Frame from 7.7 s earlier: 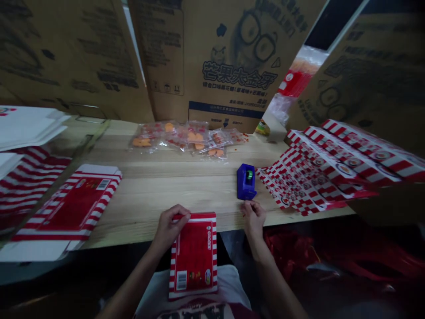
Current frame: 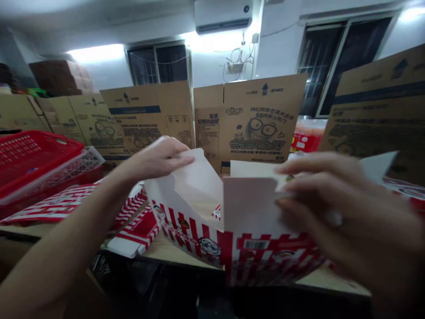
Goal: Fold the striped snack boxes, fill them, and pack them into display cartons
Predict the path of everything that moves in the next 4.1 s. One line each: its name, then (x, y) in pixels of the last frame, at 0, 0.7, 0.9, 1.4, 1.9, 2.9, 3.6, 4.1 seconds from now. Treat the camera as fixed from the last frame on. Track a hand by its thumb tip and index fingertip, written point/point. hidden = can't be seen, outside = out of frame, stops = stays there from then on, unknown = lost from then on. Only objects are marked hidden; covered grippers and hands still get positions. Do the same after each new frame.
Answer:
white and red striped display carton: (239, 222) (218, 232) (222, 232) (215, 230) (219, 233) (222, 235) (224, 238) (227, 240)
left hand: (196, 159)/(178, 168) (221, 177)/(219, 181) (188, 161)/(194, 162) (198, 218)/(186, 198) (202, 223)/(192, 199) (208, 224)/(200, 198) (206, 219)/(202, 201) (205, 220)/(205, 205)

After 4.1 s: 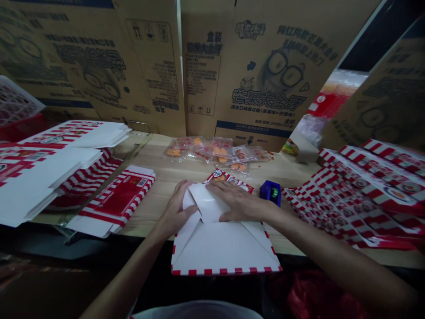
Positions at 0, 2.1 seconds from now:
white and red striped display carton: (222, 230) (172, 144)
right hand: (222, 219)/(205, 187) (236, 200)/(228, 178)

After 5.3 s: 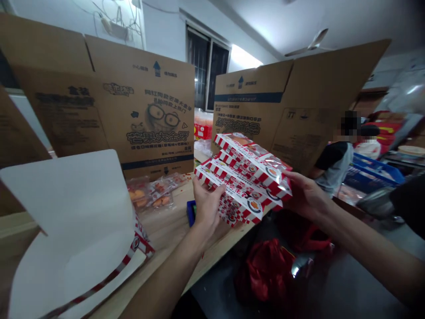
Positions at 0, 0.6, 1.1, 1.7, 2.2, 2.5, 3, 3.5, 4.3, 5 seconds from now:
white and red striped display carton: (76, 244) (76, 244) (76, 244) (76, 244) (76, 244) (76, 244) (76, 244) (76, 244) (96, 263) (121, 247)
stack of striped snack boxes: (247, 175) (199, 276) outside (172, 317) (160, 277) (160, 277) (147, 285) (144, 292) (50, 222) (107, 221)
left hand: (226, 185)/(209, 174) outside/(158, 301) unknown
right hand: (280, 176)/(274, 177) (234, 264)/(226, 256) outside/(222, 270) outside/(198, 260) (191, 295)/(178, 263) unknown

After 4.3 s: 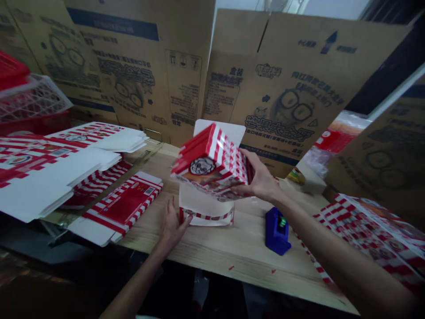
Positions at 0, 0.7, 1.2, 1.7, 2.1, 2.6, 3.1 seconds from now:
white and red striped display carton: (207, 202) (220, 204) (230, 188) (229, 187) (231, 188) (237, 186) (231, 187)
stack of striped snack boxes: (212, 163) (229, 182) (222, 200) (223, 209) (224, 212) stops
left hand: (189, 214)/(174, 196) (192, 211)/(191, 214) (200, 226)/(200, 229) (194, 225)/(217, 230) (192, 222)/(220, 236) (194, 215)/(218, 218) (191, 223)/(211, 232)
right hand: (232, 190)/(237, 150) (244, 184)/(232, 165) (232, 202)/(228, 183) (231, 222)/(226, 196) (225, 187)/(224, 201) (214, 190)/(219, 200) (214, 184)/(220, 191)

